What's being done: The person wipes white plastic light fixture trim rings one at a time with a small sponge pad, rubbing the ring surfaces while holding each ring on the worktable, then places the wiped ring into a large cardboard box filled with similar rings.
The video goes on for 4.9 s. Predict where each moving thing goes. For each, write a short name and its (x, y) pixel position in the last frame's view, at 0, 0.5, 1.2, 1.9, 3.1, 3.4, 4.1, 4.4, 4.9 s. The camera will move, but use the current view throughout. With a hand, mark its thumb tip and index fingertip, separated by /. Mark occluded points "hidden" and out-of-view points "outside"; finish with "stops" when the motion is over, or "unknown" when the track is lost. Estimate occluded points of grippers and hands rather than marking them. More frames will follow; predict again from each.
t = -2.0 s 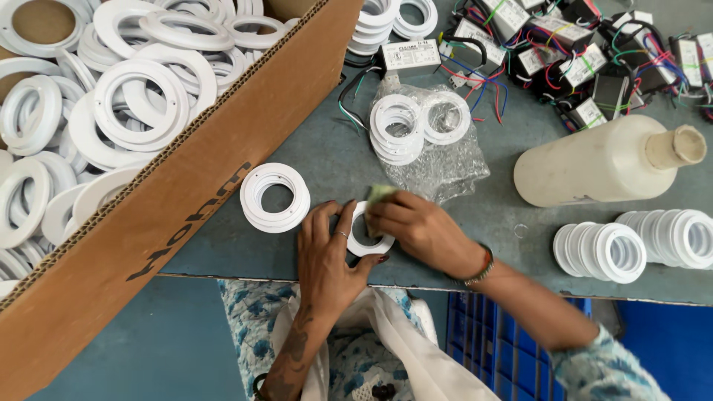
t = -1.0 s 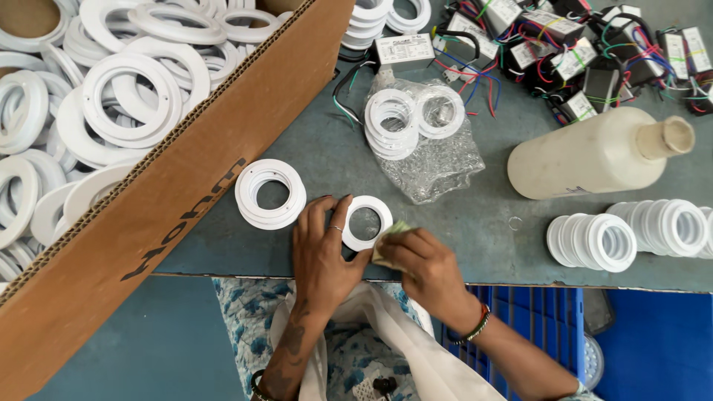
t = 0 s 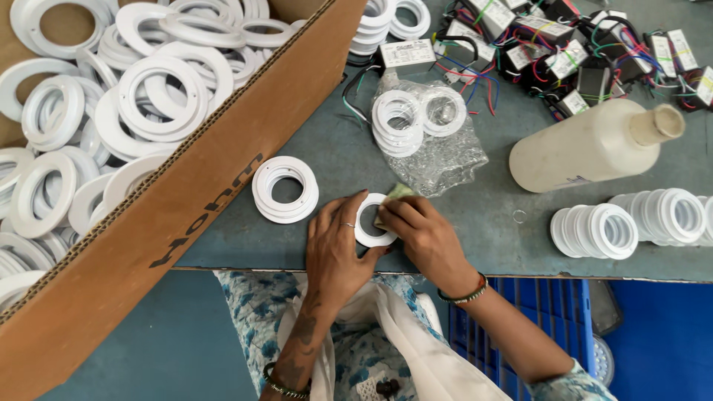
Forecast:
white plastic trim ring: (377, 219) (374, 219) (365, 228) (370, 224) (373, 232) stops
green-yellow sponge pad: (394, 203) (416, 256) (436, 236) (419, 224) (393, 229) (399, 243) (399, 240) (391, 225) (428, 268)
left hand: (383, 247)/(364, 192) (385, 246)/(366, 195) (386, 245)/(346, 221) (388, 248)/(358, 200) (385, 257)/(366, 207) (382, 258)/(366, 208) (384, 259)/(367, 211) (385, 258)/(367, 211) (384, 253)/(361, 214)
right hand: (400, 232)/(380, 209) (425, 265)/(405, 249) (438, 231)/(430, 219) (427, 234)/(422, 221) (412, 244)/(398, 231) (414, 255)/(403, 243) (411, 254)/(399, 238) (404, 245)/(392, 231) (427, 270)/(420, 261)

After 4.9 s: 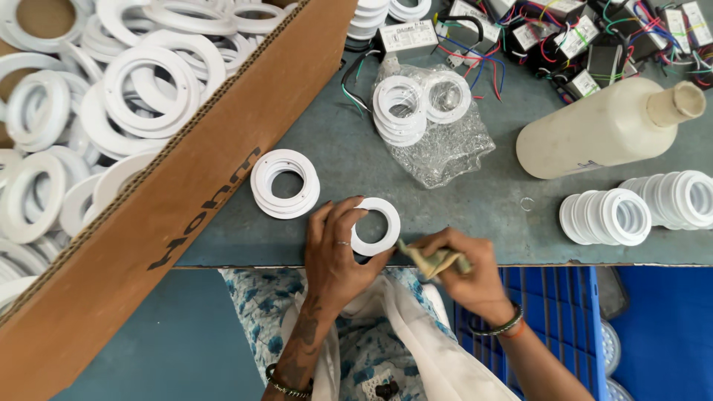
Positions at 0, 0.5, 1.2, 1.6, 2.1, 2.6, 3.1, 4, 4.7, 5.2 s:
white plastic trim ring: (372, 226) (316, 202) (325, 206) (372, 219) (374, 221) (377, 222) (379, 222) (376, 219) (375, 202) (377, 221)
green-yellow sponge pad: (433, 260) (409, 224) (419, 213) (445, 204) (418, 224) (422, 224) (422, 223) (422, 238) (428, 218) (427, 197)
left hand: (388, 245)/(363, 207) (345, 214)/(290, 213) (361, 224)/(296, 203) (400, 239)/(363, 190) (385, 246)/(362, 190) (391, 248)/(364, 194) (392, 248)/(365, 195) (392, 241)/(363, 212) (391, 226)/(345, 196) (399, 241)/(361, 220)
right hand: (432, 261)/(425, 253) (412, 210)/(409, 190) (417, 200)/(421, 178) (444, 208)/(445, 196) (415, 257)/(392, 230) (422, 259)/(397, 231) (423, 256)/(397, 231) (440, 249)/(417, 232) (412, 230)/(417, 191) (413, 230)/(392, 212)

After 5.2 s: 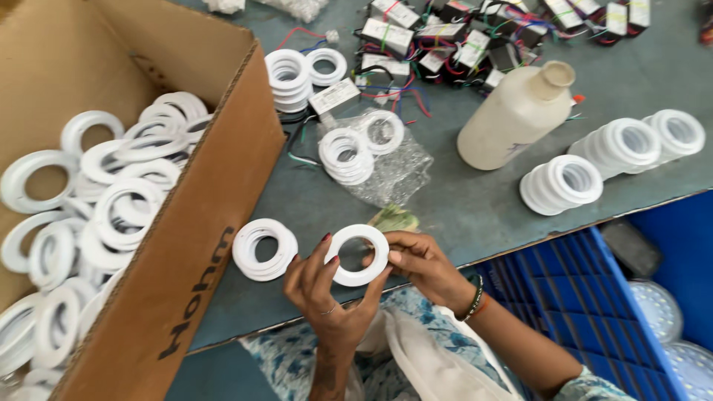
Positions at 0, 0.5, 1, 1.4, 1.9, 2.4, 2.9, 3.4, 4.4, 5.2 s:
white plastic trim ring: (356, 255) (355, 252) (356, 254) (364, 259) (369, 261) (381, 236) (390, 211) (393, 216) (396, 220) (388, 220)
left hand: (382, 267)/(334, 259) (377, 275)/(327, 245) (377, 276)/(330, 242) (376, 280)/(337, 245) (378, 283)/(343, 248) (387, 277)/(363, 263) (313, 292)/(268, 287) (303, 267)/(263, 265) (318, 260)/(300, 257) (345, 297)/(317, 286)
right hand: (393, 253)/(372, 243) (382, 238)/(363, 232) (382, 240)/(363, 234) (378, 239)/(371, 251) (366, 243)/(367, 252) (392, 216)/(382, 229) (396, 190)/(390, 203) (399, 196)/(393, 206) (401, 198)/(396, 209) (395, 200)/(388, 210)

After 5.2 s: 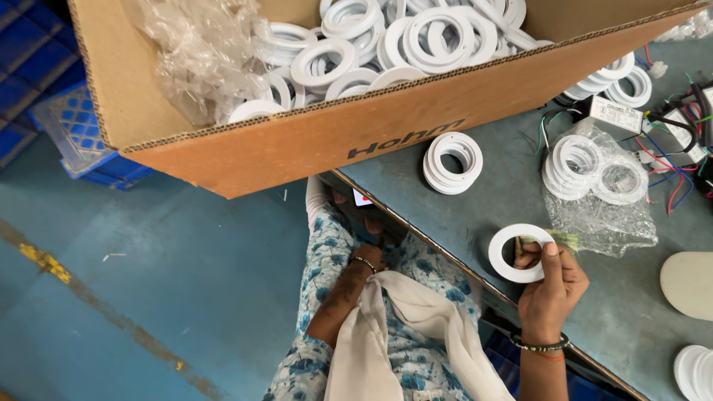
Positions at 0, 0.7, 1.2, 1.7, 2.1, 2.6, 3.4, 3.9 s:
white plastic trim ring: (522, 253) (510, 260) (509, 266) (488, 283) (492, 280) (491, 268) stops
green-yellow sponge pad: (559, 242) (559, 242) (559, 242) (559, 242) (559, 242) (544, 266) (548, 264) (545, 257)
left hand: (400, 262)/(388, 233) (343, 210)/(323, 185) (354, 211)/(334, 181) (428, 305)/(427, 278) (488, 318)/(496, 244) (480, 306)/(492, 236) stops
right hand: (551, 246)/(531, 247) (538, 254)/(519, 254) (538, 262)/(517, 260) (522, 285)/(490, 276) (518, 288)/(488, 290) (538, 282)/(541, 255) (510, 313)/(509, 271) (512, 308)/(507, 265)

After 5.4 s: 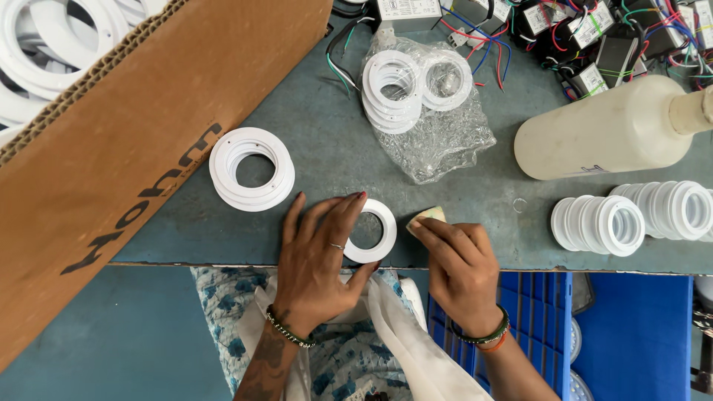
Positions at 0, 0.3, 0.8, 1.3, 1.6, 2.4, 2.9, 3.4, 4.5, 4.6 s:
green-yellow sponge pad: (427, 221) (422, 222) (446, 229) (435, 227) (447, 236) (416, 273) (401, 290) (430, 299) (408, 234) (402, 220)
left hand: (374, 263)/(361, 194) (381, 261)/(358, 191) (381, 263)/(358, 192) (385, 264)/(353, 189) (375, 261)/(352, 194) (410, 262)/(401, 241) (385, 260)/(384, 256) (409, 272)/(402, 257) (382, 274)/(351, 191) (380, 275)/(352, 194)
right hand: (432, 246)/(414, 223) (418, 257)/(397, 229) (462, 256)/(440, 235) (449, 244)/(434, 229) (461, 231)/(457, 218) (423, 263)/(422, 228) (428, 258)/(420, 266) (458, 286)/(457, 292) (406, 270)/(387, 244) (401, 261)/(384, 233)

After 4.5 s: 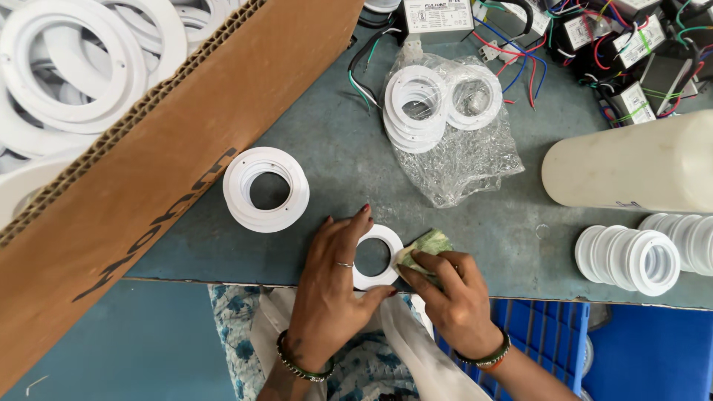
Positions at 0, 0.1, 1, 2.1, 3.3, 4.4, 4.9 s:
green-yellow sponge pad: (422, 252) (417, 238) (417, 294) (438, 269) (423, 260) (420, 247) (425, 247)
left hand: (393, 292)/(366, 208) (391, 292)/(367, 211) (385, 287)/(366, 209) (395, 285)/(369, 208) (389, 282)/(382, 256) (390, 281)/(377, 240) (390, 281)/(378, 244)
right hand: (418, 288)/(400, 260) (414, 277)/(397, 249) (434, 307)/(403, 292) (427, 263)/(426, 253) (410, 255)/(413, 247) (398, 244)/(408, 234) (403, 245)/(411, 235)

